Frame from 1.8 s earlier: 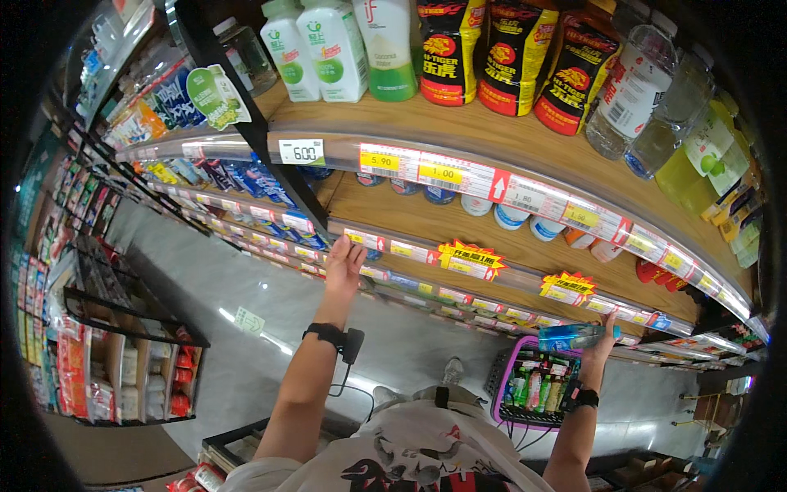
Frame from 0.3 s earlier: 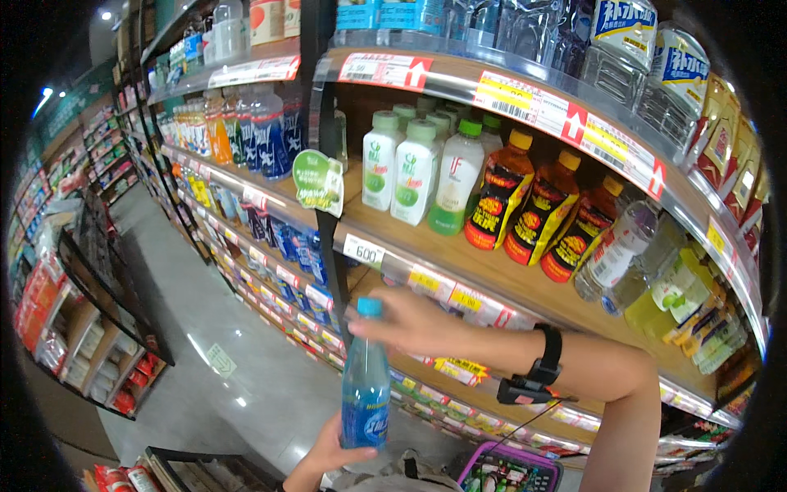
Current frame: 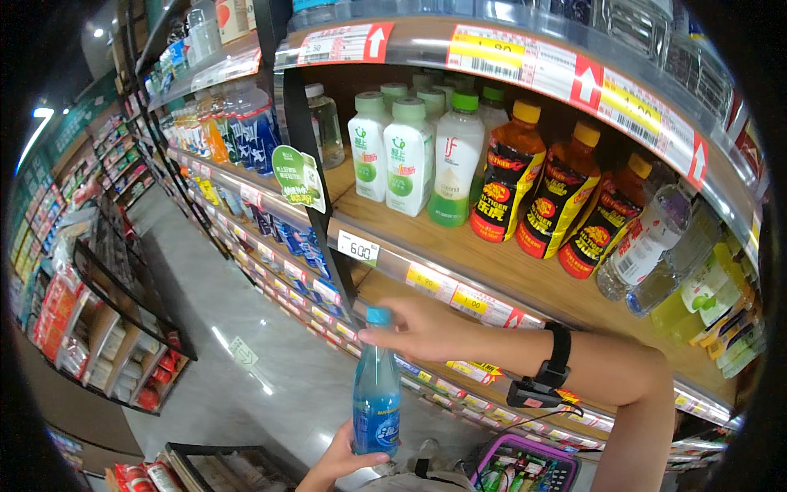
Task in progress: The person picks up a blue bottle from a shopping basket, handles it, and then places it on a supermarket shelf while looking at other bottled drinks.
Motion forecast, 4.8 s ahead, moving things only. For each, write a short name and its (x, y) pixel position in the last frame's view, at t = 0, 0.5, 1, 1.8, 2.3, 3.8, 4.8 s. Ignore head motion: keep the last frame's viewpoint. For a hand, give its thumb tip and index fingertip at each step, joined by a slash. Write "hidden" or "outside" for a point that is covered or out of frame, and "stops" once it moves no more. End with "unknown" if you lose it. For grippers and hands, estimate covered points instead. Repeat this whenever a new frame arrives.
blue drink bottle with light blue cap: (376, 391) (384, 381) (385, 383) (379, 405) (383, 415) (385, 402) (367, 409)
left hand: (387, 458)/(383, 419) (392, 442)/(387, 407) (397, 445)/(388, 409) (396, 459)/(379, 424) (402, 463)/(386, 427) (400, 456)/(385, 421) (363, 469)/(375, 428)
right hand: (362, 341)/(380, 336) (373, 332)/(385, 331) (381, 323)/(384, 326) (371, 366)/(372, 351) (364, 359)/(373, 359) (374, 364)/(379, 354) (374, 348)/(365, 347)

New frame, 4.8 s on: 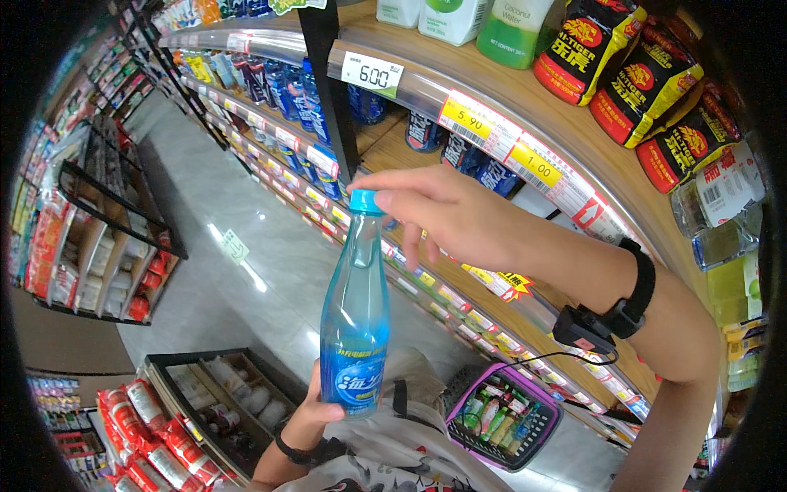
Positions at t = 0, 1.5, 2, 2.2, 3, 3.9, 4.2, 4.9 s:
blue drink bottle with light blue cap: (355, 314) (369, 357) (354, 373) (345, 386) hidden hidden hidden (338, 353)
left hand: (340, 412)/(366, 343) (389, 435)/(382, 379) (377, 451)/(372, 389) (367, 459)/(361, 401) (374, 456)/(381, 404) (359, 431)/(365, 382) (351, 423)/(358, 388) (287, 397)/(347, 373)
right hand: (381, 198)/(365, 203) (366, 265)/(350, 256) (368, 268)/(340, 263) (342, 289)/(322, 274) (354, 284)/(346, 267) (356, 266)/(349, 245) (361, 279)/(354, 277) (372, 232)/(360, 225)

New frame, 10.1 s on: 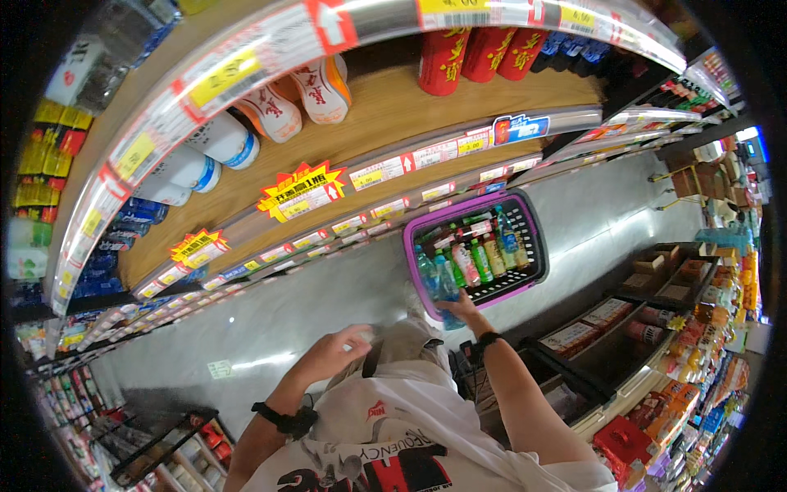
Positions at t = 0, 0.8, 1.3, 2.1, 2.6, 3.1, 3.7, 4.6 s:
blue drink bottle with light blue cap: (446, 293) (444, 274) stops
left hand: (366, 348)/(368, 329) (383, 331)/(377, 318) (400, 303)/(401, 297) (330, 376)/(327, 377) (247, 383)/(247, 377) (161, 333)/(152, 320) (157, 286)/(155, 277) (156, 333)/(155, 321)
right hand: (436, 304)/(451, 289) (453, 279)/(465, 266) (459, 271)/(464, 260) (451, 295)/(453, 294) (436, 281)/(434, 285) (373, 336)/(374, 337) (396, 390)/(401, 388) (246, 380)/(255, 358)

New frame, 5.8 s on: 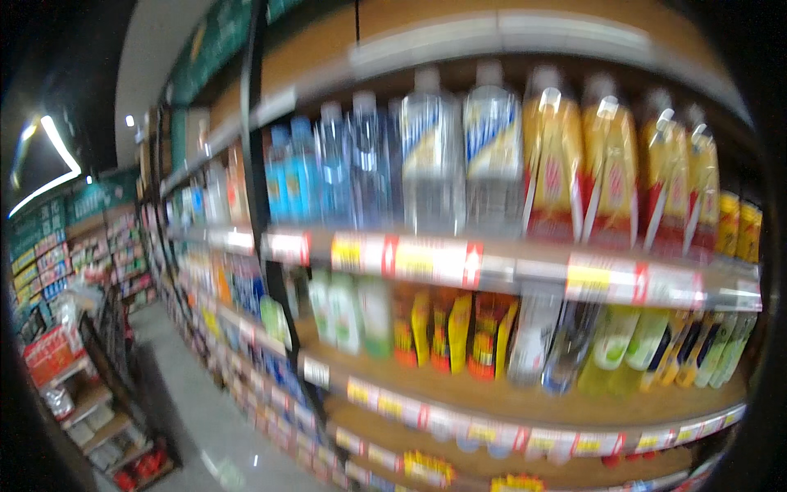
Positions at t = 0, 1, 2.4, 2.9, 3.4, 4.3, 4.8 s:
right hand: outside outside outside outside (261, 489)/(266, 488) unknown

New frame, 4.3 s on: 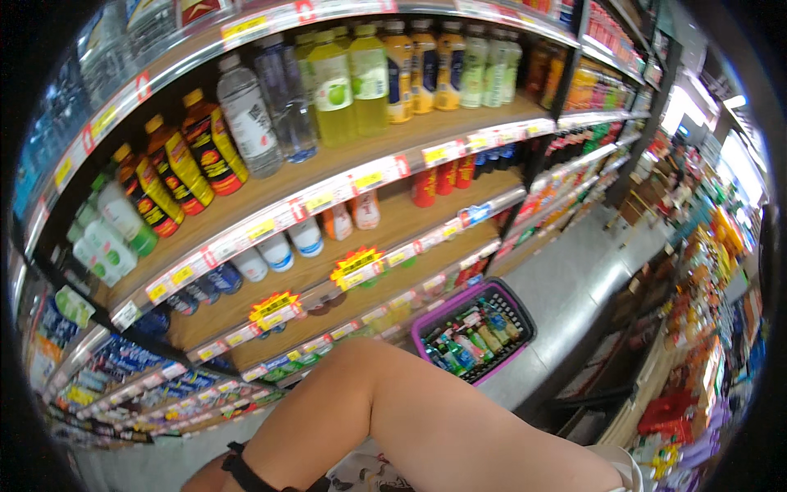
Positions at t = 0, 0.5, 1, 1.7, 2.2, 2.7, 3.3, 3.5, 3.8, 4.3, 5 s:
blue drink bottle with light blue cap: (313, 381) (274, 366) (273, 396) (241, 385) (222, 398) (215, 371) (225, 364) (228, 365) (228, 364) (229, 367) (221, 366)
left hand: (344, 415)/(337, 387) (272, 393)/(260, 354) (275, 413)/(265, 388) (263, 413)/(245, 388) (255, 420)/(232, 400) (272, 402)/(255, 382) (272, 395)/(263, 380) (275, 394)/(262, 377) (276, 393)/(264, 374) (278, 394)/(266, 378) (268, 404)/(245, 374)

